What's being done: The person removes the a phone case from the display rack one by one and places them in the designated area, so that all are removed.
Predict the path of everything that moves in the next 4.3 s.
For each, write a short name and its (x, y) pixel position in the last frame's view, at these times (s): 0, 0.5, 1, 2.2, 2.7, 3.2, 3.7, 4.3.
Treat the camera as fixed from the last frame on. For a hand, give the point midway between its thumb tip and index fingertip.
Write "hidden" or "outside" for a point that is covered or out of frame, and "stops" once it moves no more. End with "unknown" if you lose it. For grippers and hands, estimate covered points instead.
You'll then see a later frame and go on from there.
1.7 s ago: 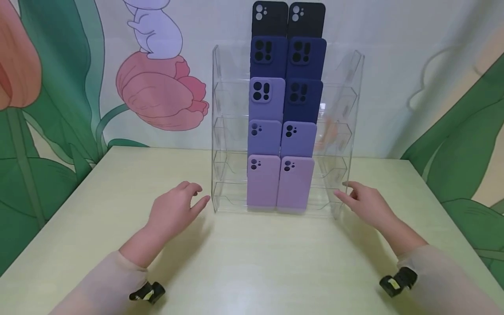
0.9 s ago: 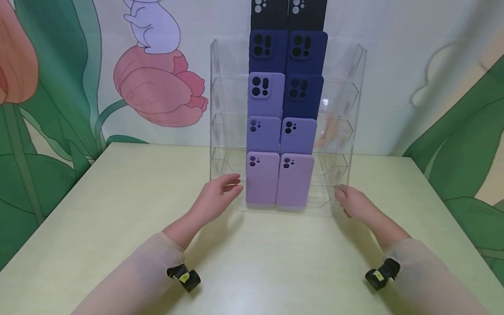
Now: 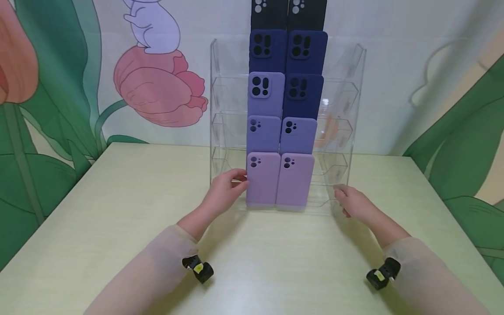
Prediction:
pink phone case: (263, 179) (263, 183) (258, 175) (246, 184) (236, 187) (221, 191) (207, 196) (185, 202)
left hand: (249, 176) (252, 179) (248, 174) (236, 178) (226, 180) (213, 184) (200, 188) (181, 191)

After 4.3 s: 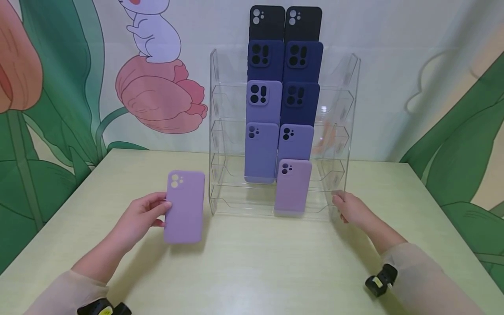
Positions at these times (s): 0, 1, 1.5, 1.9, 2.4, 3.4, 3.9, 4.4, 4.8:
pink phone case: (184, 207) (143, 223) (124, 232) (110, 236) (103, 238) (94, 242) (93, 243) (92, 245) (90, 246)
left hand: (180, 196) (140, 210) (124, 215) (112, 219) (107, 219) (105, 227) unknown

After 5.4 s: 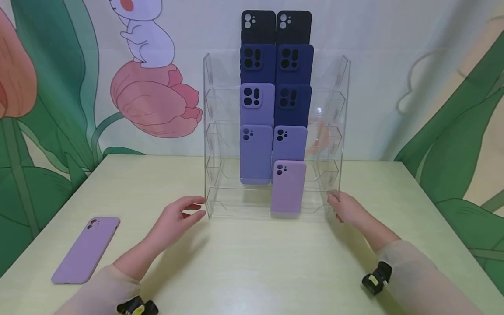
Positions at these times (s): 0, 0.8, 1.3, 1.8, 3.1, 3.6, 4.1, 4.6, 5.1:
pink phone case: (288, 188) (288, 188) (288, 188) (288, 188) (293, 199) (292, 192) (290, 189) (284, 193) (280, 199)
left hand: (209, 202) (250, 195) (262, 194) (266, 192) (278, 197) (278, 192) (276, 189) (272, 192) (268, 197)

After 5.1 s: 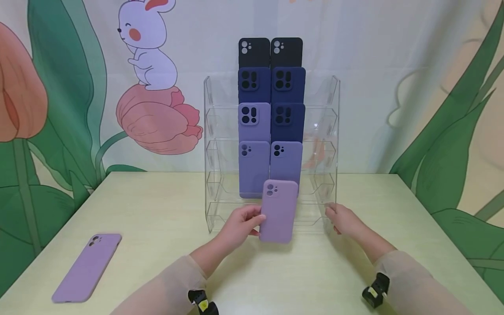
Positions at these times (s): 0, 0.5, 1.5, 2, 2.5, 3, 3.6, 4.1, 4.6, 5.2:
pink phone case: (279, 211) (271, 216) (243, 225) (227, 225) (216, 227) (202, 228) (192, 232) (176, 241) (159, 249) (145, 261)
left hand: (266, 209) (260, 214) (234, 222) (220, 222) (209, 223) (197, 224) (187, 227) (171, 234) (155, 243) (146, 253)

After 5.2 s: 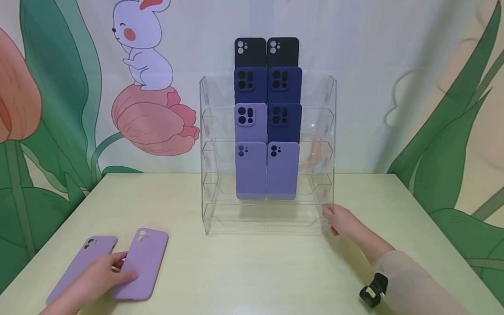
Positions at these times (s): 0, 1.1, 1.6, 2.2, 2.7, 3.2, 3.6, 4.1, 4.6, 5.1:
pink phone case: (142, 263) (125, 264) (122, 266) (119, 270) (111, 271) stops
left hand: (143, 255) (135, 262) (130, 273) (136, 253) (176, 227) (215, 205) (229, 192) (234, 180) (236, 174) (239, 174)

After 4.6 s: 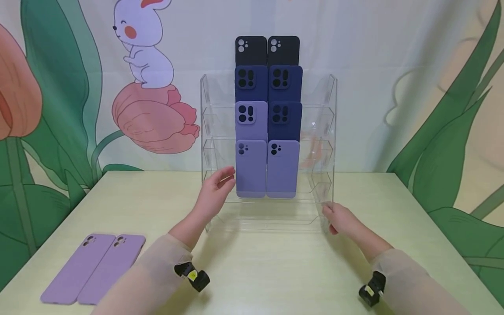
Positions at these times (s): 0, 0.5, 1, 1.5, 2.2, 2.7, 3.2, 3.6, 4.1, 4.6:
lavender phone case with small camera cutout: (251, 168) (251, 170) (252, 172) (250, 164) (244, 171) (243, 178) (243, 186) (240, 196) (233, 204) (218, 218)
left hand: (236, 172) (240, 172) (242, 175) (240, 170) (236, 177) (234, 182) (232, 188) (229, 198) (222, 205) (208, 217)

